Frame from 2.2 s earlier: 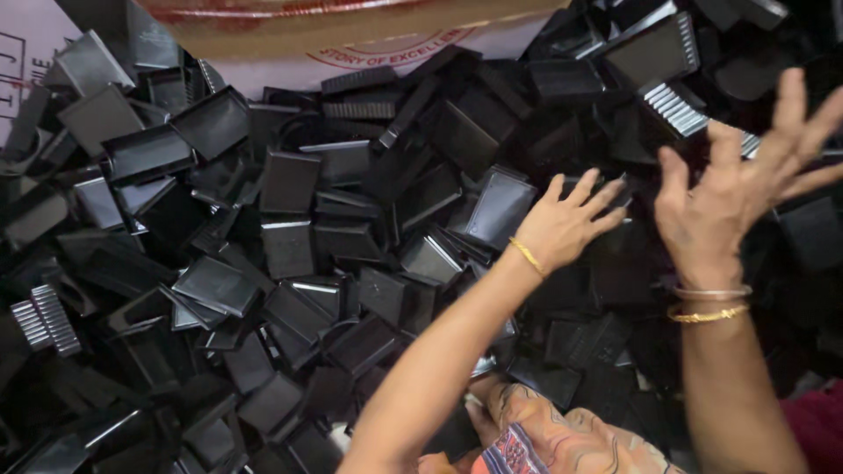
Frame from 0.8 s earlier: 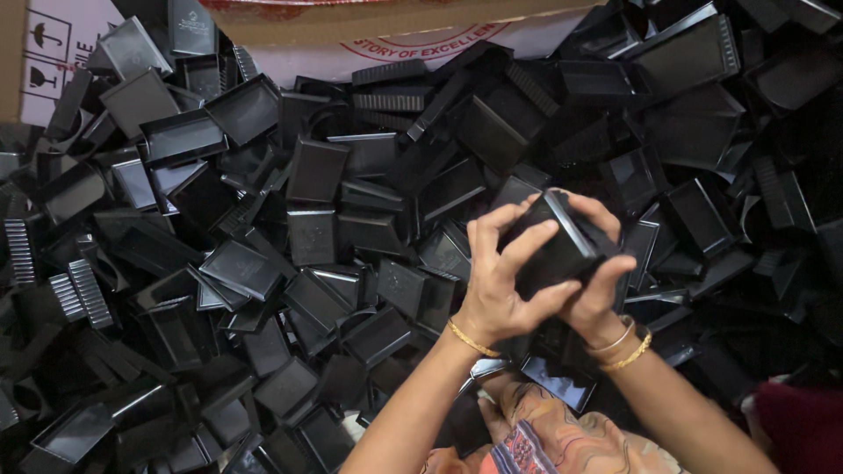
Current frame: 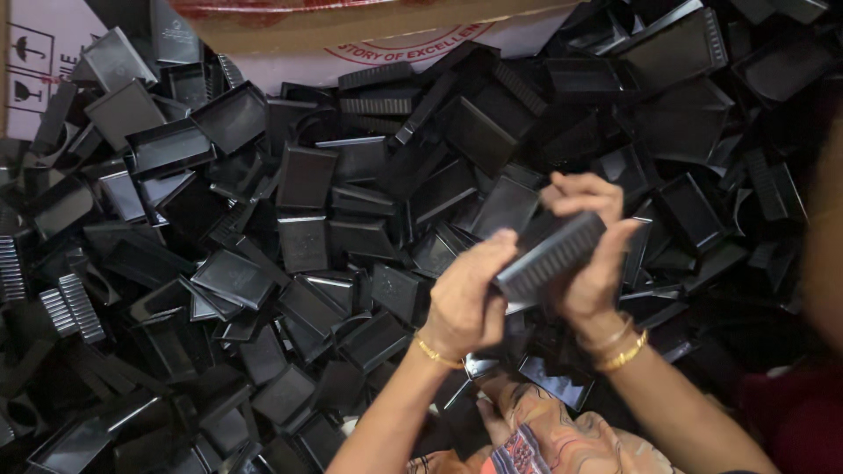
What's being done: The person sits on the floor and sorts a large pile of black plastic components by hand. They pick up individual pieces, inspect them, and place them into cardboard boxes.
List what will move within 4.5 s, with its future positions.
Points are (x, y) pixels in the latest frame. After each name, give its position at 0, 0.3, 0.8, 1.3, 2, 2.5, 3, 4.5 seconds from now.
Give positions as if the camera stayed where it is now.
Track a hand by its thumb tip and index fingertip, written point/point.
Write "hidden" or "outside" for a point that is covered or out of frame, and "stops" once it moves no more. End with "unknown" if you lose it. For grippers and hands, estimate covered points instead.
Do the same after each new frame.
black ribbed plastic case half: (553, 257) (555, 125) hidden hidden hidden hidden hidden hidden
black plastic lid: (543, 245) (549, 118) hidden hidden hidden hidden hidden hidden
black plastic lid: hidden hidden hidden (508, 180) (517, 245) (526, 232) hidden hidden
black ribbed plastic case half: hidden hidden hidden (561, 214) (546, 238) (534, 241) hidden hidden
left hand: (500, 283)/(509, 246) (462, 162)/(495, 129) (488, 158)/(519, 129) (477, 183)/(483, 153) (508, 300)/(505, 235) (498, 267)/(496, 213) (468, 98)/(462, 80) (523, 287)/(517, 250)
right hand: (644, 229)/(568, 211) (609, 183)/(607, 158) (614, 225)/(617, 195) (551, 255)/(575, 164) (529, 299)/(538, 187) (538, 242)/(545, 197) (548, 237)/(528, 216) (570, 241)/(556, 162)

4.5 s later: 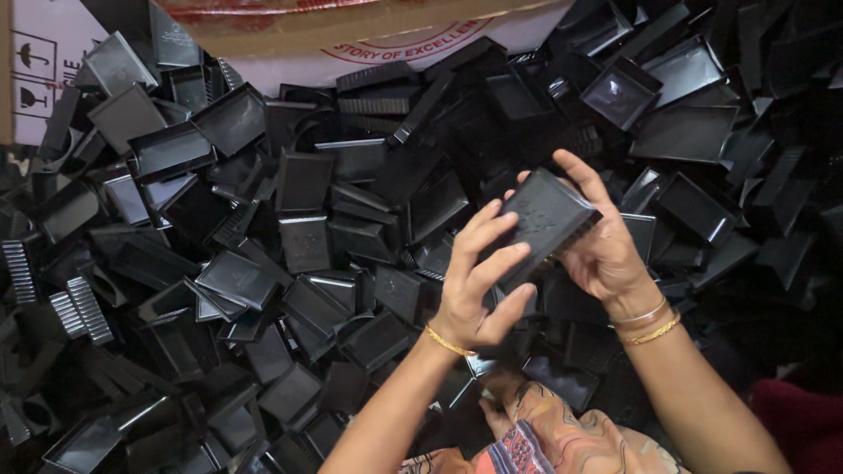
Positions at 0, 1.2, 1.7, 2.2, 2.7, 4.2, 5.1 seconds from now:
black plastic tray: hidden hidden (559, 120) (567, 154) (505, 232) hidden hidden
black plastic lid: hidden hidden hidden (365, 151) (476, 252) hidden hidden
left hand: (526, 283)/(519, 246) outside (476, 199)/(472, 172) (330, 139)/(324, 131) (475, 203)/(464, 199) (408, 39)/outside (505, 216)/(497, 158)
right hand: (573, 235)/(559, 155) (517, 154)/(541, 96) (551, 163)/(568, 148) (568, 176)/(623, 118) (514, 252)/(511, 180) (509, 272)/(515, 234) (570, 243)/(622, 154)

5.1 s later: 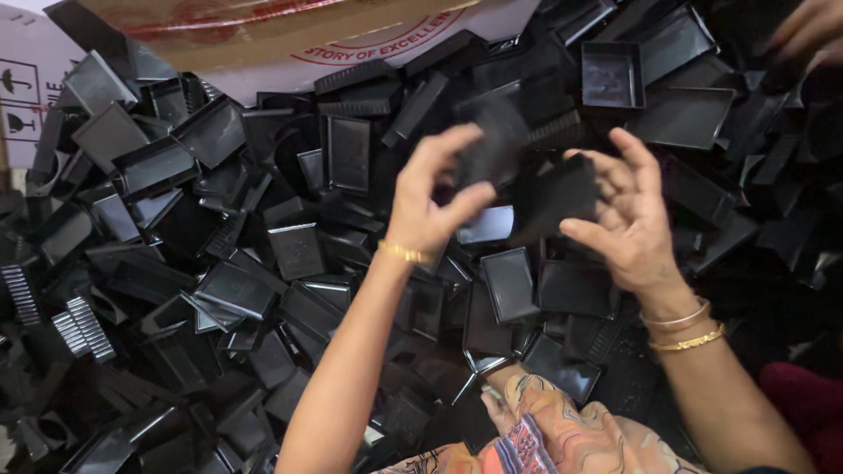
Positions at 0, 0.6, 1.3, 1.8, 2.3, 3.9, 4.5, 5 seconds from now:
black plastic lid: (490, 142) (560, 193) hidden hidden hidden hidden hidden hidden
black ribbed plastic case half: (556, 198) (570, 210) hidden hidden hidden hidden hidden hidden
black ribbed plastic case half: hidden hidden (491, 130) (498, 155) (489, 203) (496, 220) (498, 227) hidden
black plastic lid: hidden hidden hidden hidden (469, 194) (474, 210) (488, 216) hidden
left hand: (496, 208)/(484, 148) (522, 272)/(516, 201) (374, 34)/(353, 10) (455, 208)/(419, 152) (476, 233)/(436, 186) (471, 269)/(458, 216) (458, 241)/(458, 199) unknown
right hand: (565, 231)/(614, 135) (603, 194)/(599, 137) (522, 147)/(517, 114) (524, 190)/(535, 146) (520, 234)/(519, 147) (523, 258)/(541, 149) (516, 228)/(522, 171) (474, 194)/(485, 147)

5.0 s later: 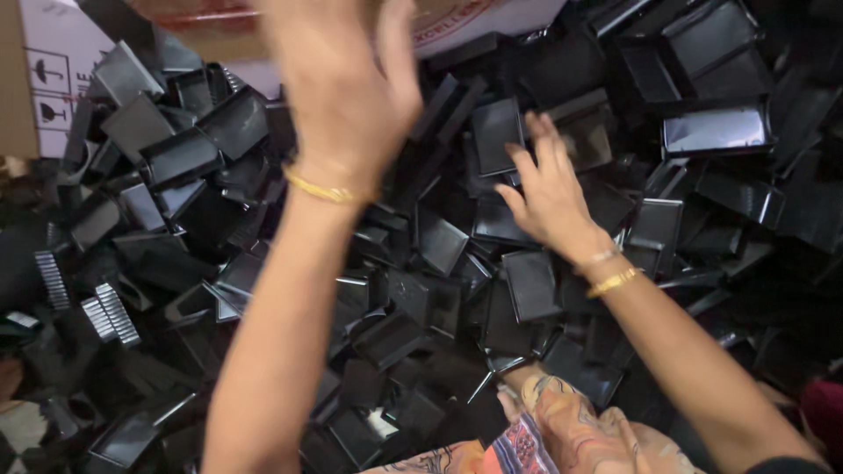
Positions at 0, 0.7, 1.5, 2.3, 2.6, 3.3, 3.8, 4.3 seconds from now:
black ribbed plastic case: (499, 136) (512, 152) outside outside (282, 263) hidden hidden hidden
black plastic case: hidden hidden hidden hidden hidden (527, 131) (535, 141) (425, 230)
right hand: (493, 191)/(507, 142) (517, 188)/(538, 153) (429, 391)/(379, 241) (420, 208)/(365, 128) (440, 101)/(424, 41) (535, 172)/(520, 152) (564, 174)/(554, 142) (456, 265)/(442, 164)

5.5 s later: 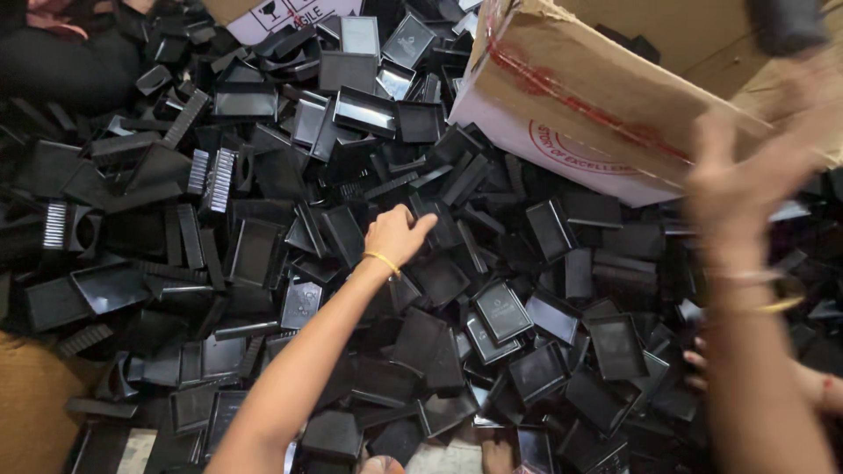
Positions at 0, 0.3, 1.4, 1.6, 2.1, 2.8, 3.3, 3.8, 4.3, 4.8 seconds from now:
black plastic case: hidden (423, 199) (500, 284) (514, 268) (698, 60) hidden hidden hidden hidden hidden
black ribbed plastic case: hidden hidden hidden hidden hidden (397, 187) (453, 265) (477, 272) (498, 263) (732, 63)
left hand: (429, 215)/(410, 222) (431, 223)/(409, 221) (500, 328)/(508, 277) (494, 313)/(492, 261) (412, 185)/(403, 159) (407, 219)/(386, 204) (450, 299)/(446, 249) (477, 326)/(479, 255) (476, 291)/(470, 249) (423, 194)/(416, 164)
right hand: (680, 147)/(710, 129) (532, 260)/(559, 230) (518, 326)/(536, 234) (534, 290)/(550, 225) (671, 155)/(722, 125) (481, 268)/(485, 250) (483, 308)/(495, 276) (499, 309)/(533, 214) (529, 260)/(526, 229) (692, 156)/(744, 125)

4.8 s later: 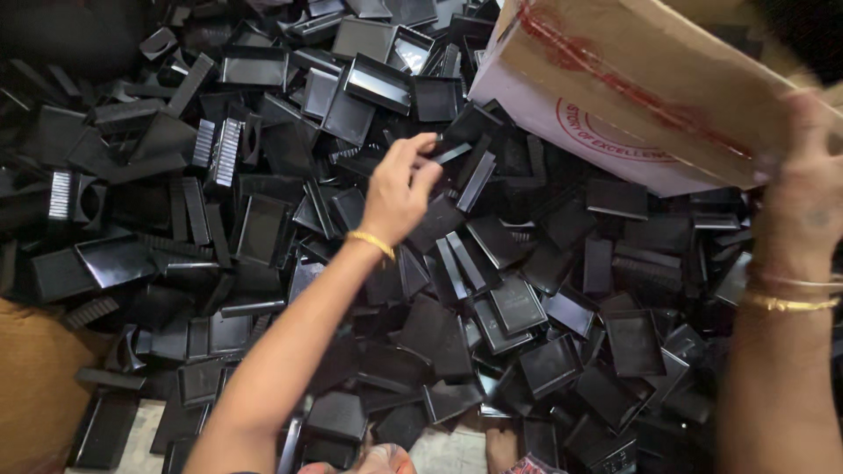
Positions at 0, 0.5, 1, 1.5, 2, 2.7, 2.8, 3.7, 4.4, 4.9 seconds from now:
black ribbed plastic case: hidden hidden (437, 203) (520, 250) (534, 240) hidden hidden hidden hidden hidden
black ribbed plastic case: hidden hidden hidden hidden hidden (461, 263) (461, 263) (514, 242) (536, 236) (536, 238)
left hand: (438, 174)/(432, 142) (445, 209)/(444, 189) (428, 247)/(442, 198) (494, 295)/(502, 237) (500, 270)/(504, 227) (432, 223)/(435, 214) (433, 218)/(437, 200) (504, 279)/(504, 223) (510, 283)/(508, 224) (493, 267)/(498, 218)
right hand: (742, 141)/(808, 107) (538, 255)/(564, 244) (548, 261)/(561, 242) (546, 272)/(580, 193) (555, 252)/(565, 205) (504, 250)/(520, 224) (483, 266)/(498, 243) (527, 257)/(547, 199) (562, 236)/(556, 199) (563, 239)/(566, 222)

